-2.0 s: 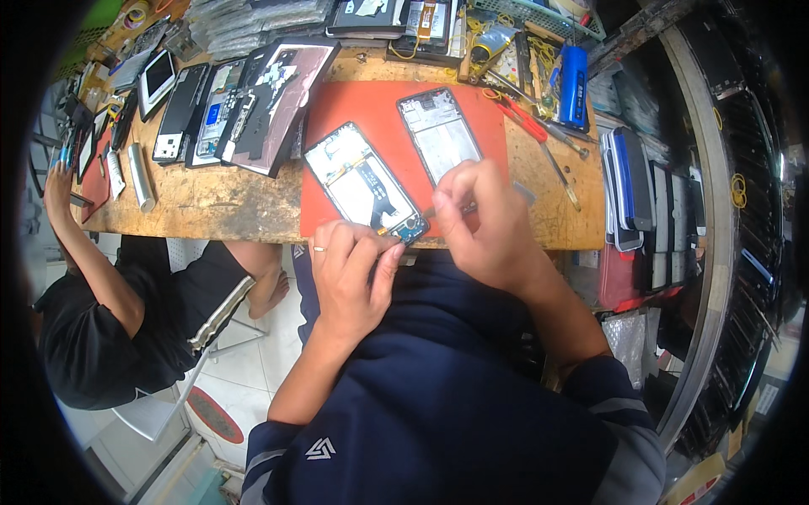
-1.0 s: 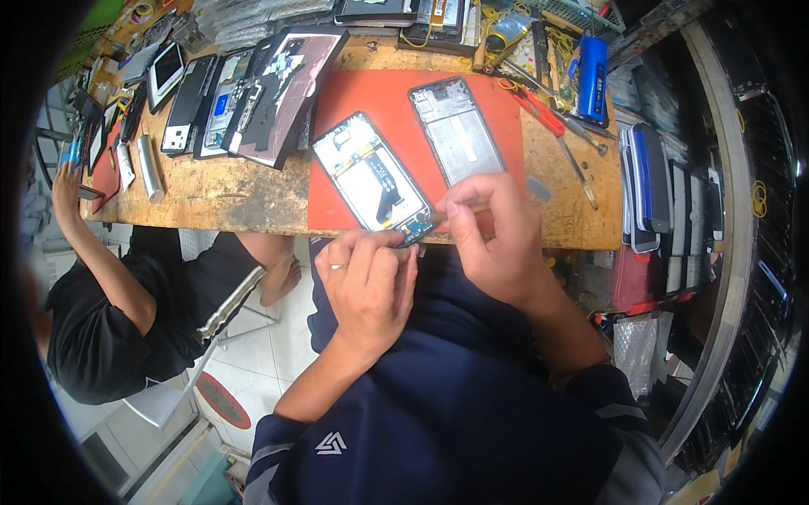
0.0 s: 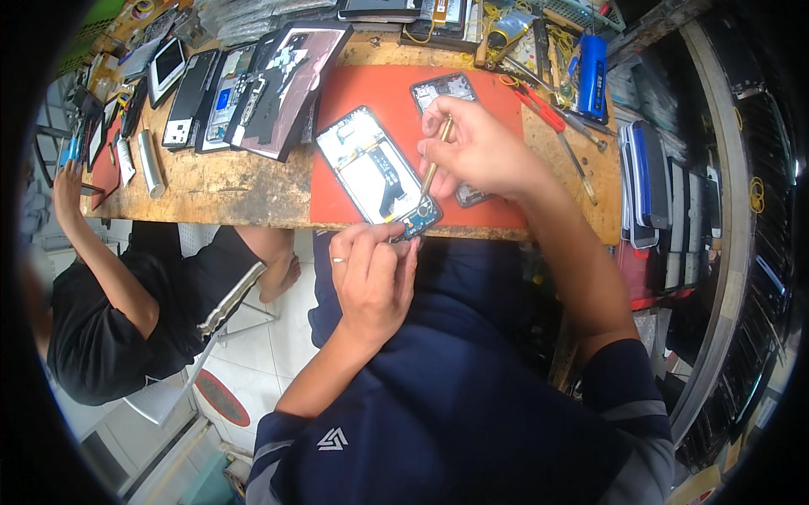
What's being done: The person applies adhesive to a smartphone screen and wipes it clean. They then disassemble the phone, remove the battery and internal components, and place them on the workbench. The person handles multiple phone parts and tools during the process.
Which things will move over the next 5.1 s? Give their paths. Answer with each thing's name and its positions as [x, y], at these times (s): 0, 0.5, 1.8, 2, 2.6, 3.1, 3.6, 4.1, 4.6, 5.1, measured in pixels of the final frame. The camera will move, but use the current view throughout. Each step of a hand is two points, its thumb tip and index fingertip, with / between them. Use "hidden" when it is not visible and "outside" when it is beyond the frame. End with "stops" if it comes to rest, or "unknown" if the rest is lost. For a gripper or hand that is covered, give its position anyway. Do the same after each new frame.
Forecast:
opened phone chassis with battery: [377, 172] [376, 171] [377, 179] [377, 179] [377, 179] [377, 179] [377, 179] [378, 178] [399, 177] [406, 189]
brass screwdriver: [436, 155] [434, 160] hidden hidden hidden hidden hidden hidden hidden [411, 129]
left hand: [408, 243]/[400, 251] [410, 245]/[402, 250] [315, 190]/[311, 190] [315, 121]/[311, 112] outside outside [363, 11]/[365, 4] [354, 218]/[320, 150] [391, 221]/[333, 135] [347, 193]/[334, 174]
right hand: [421, 146]/[423, 138] [422, 144]/[421, 135] [465, 189]/[458, 162] [534, 153]/[517, 136] [549, 153]/[535, 146] [548, 156]/[533, 150] [566, 156]/[547, 147] [601, 154]/[580, 145] [583, 147]/[560, 133] [411, 97]/[405, 89]

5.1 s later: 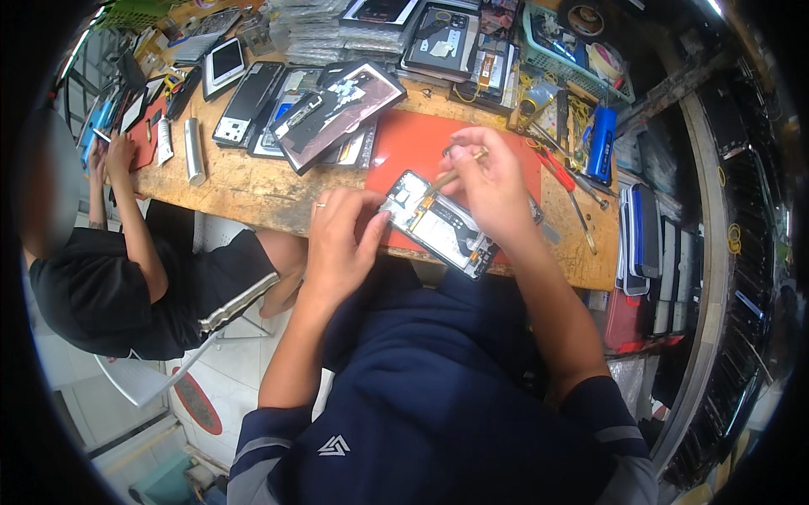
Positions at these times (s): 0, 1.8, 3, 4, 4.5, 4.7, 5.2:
brass screwdriver: [450, 174] [430, 191] hidden hidden hidden hidden [545, 150]
left hand: [384, 221]/[376, 202] [393, 241]/[391, 231] [365, 206]/[377, 180] [376, 201]/[386, 179] [386, 201]/[385, 197] [394, 205]/[390, 198] [418, 149]/[425, 140]
right hand: [455, 147]/[449, 139] [438, 171]/[433, 160] [414, 168]/[407, 156] [427, 195]/[400, 177] [422, 191]/[393, 176] [418, 182]/[399, 164] [549, 171]/[542, 161]

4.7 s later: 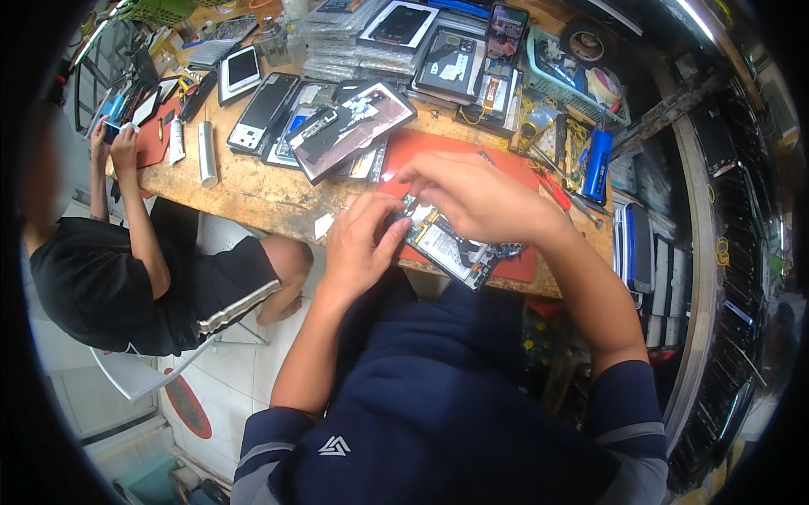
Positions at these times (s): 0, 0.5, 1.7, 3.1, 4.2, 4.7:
opened phone chassis with battery: [444, 245] [444, 244] [435, 221] [439, 238] [437, 245] [439, 248]
brass screwdriver: hidden [543, 171] [552, 209] stops
yellow rubber bands: [722, 251] [722, 251] [722, 251] [722, 251] [695, 239] hidden
left hand: [400, 218]/[396, 212] [425, 167]/[431, 158] [447, 244]/[431, 167] [460, 261]/[431, 214] [467, 270]/[431, 225] [472, 273]/[429, 225]
right hand: [425, 197]/[408, 180] [547, 191]/[540, 181] [619, 128]/[623, 139] [592, 197]/[588, 205] [722, 231]/[722, 231] [575, 247]/[576, 244]

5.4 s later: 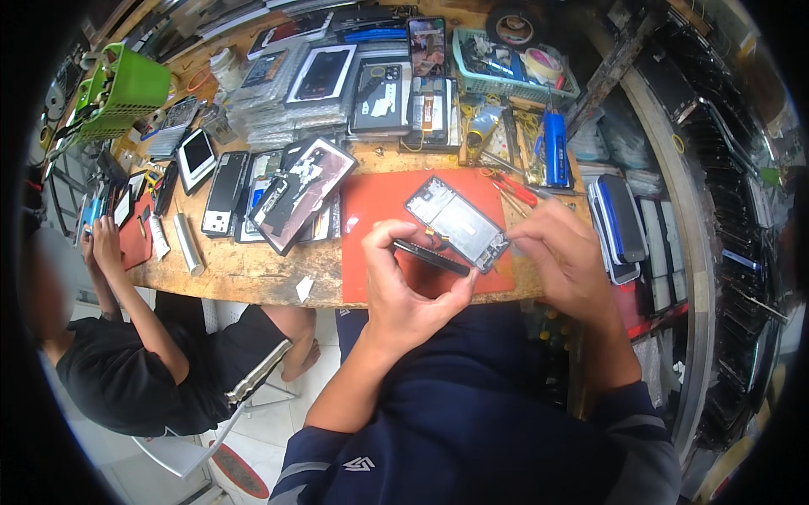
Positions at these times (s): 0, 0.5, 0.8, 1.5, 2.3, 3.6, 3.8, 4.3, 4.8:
opened phone chassis with battery: [432, 258] [451, 247] [454, 255] [419, 300] [398, 274] [409, 288] [407, 287] [406, 284] [415, 281]
left hand: [471, 271]/[411, 226] [480, 268]/[437, 218] [486, 271]/[419, 213] [459, 332]/[371, 250] [338, 276]/[334, 212] [364, 256]/[363, 249] [356, 250]/[357, 238] [384, 315]/[378, 239] [392, 315]/[372, 241]
right hand: [519, 246]/[515, 234] [450, 238]/[445, 223] [450, 249]/[453, 234] [730, 156]/[729, 145] [721, 209]/[742, 192] [437, 336]/[451, 276] [436, 334]/[453, 278] [545, 214]/[548, 205] [540, 175]/[537, 173]

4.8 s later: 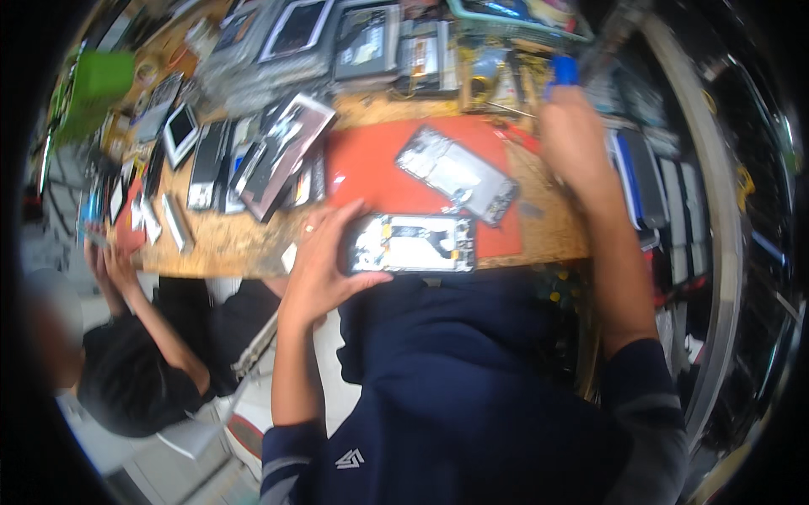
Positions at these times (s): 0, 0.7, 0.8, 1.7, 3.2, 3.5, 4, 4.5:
opened phone chassis with battery: [411, 244] [390, 246] [387, 248] [392, 249] [404, 247] [398, 249] [406, 249] [412, 245]
flat metal pry tool: hidden [436, 155] [422, 164] [411, 163] [400, 133] [365, 183] [392, 197] hidden
phone motherboard with flex cable: hidden [367, 242] [367, 242] [367, 242] [370, 243] [367, 243] [372, 237] [356, 181]
left hand: [387, 282]/[361, 201] [392, 276]/[357, 191] [393, 273]/[356, 191] [394, 275]/[356, 192] [374, 265]/[370, 215] [376, 266]/[361, 216] [384, 262]/[354, 219] [339, 203]/[292, 156]
right hand: [550, 125]/[547, 123] [407, 194]/[404, 185] [394, 195]/[393, 190] [392, 190]/[394, 186] [400, 167]/[390, 170] [394, 198]/[389, 194] [412, 223]/[402, 198] [472, 149]/[467, 136]

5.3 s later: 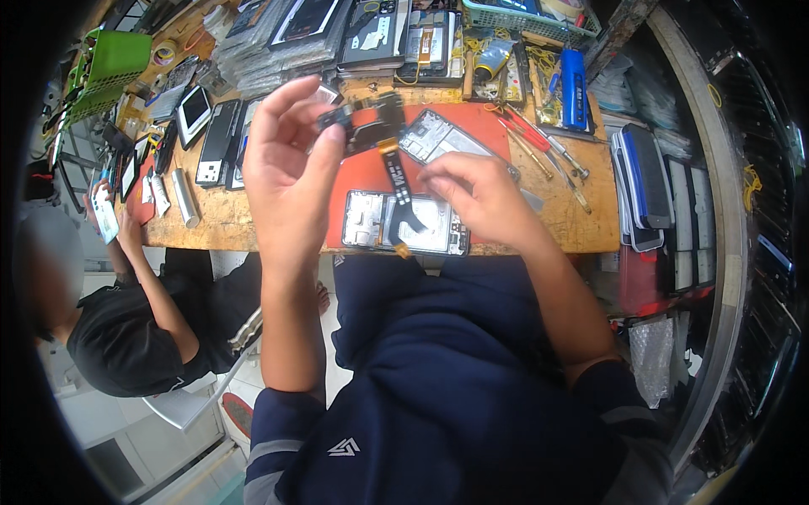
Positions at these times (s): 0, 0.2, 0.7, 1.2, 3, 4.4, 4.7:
opened phone chassis with battery: [404, 223] [404, 223] [404, 223] [404, 223] [403, 227] [534, 87] [535, 97]
phone motherboard with flex cable: [367, 124] [338, 134] [359, 99] [389, 106] stops
left hand: [341, 130]/[317, 80] [316, 141]/[294, 110] [347, 106]/[322, 89] [360, 135]/[356, 112] [356, 227]/[355, 203] [354, 195]/[339, 170] [343, 209]/[334, 195]
right hand: [430, 180]/[422, 177] [427, 148]/[416, 144] [441, 73]/[435, 66] [467, 103]/[467, 88] [577, 160]/[580, 151] [532, 120]/[556, 91] [482, 183]/[504, 139]

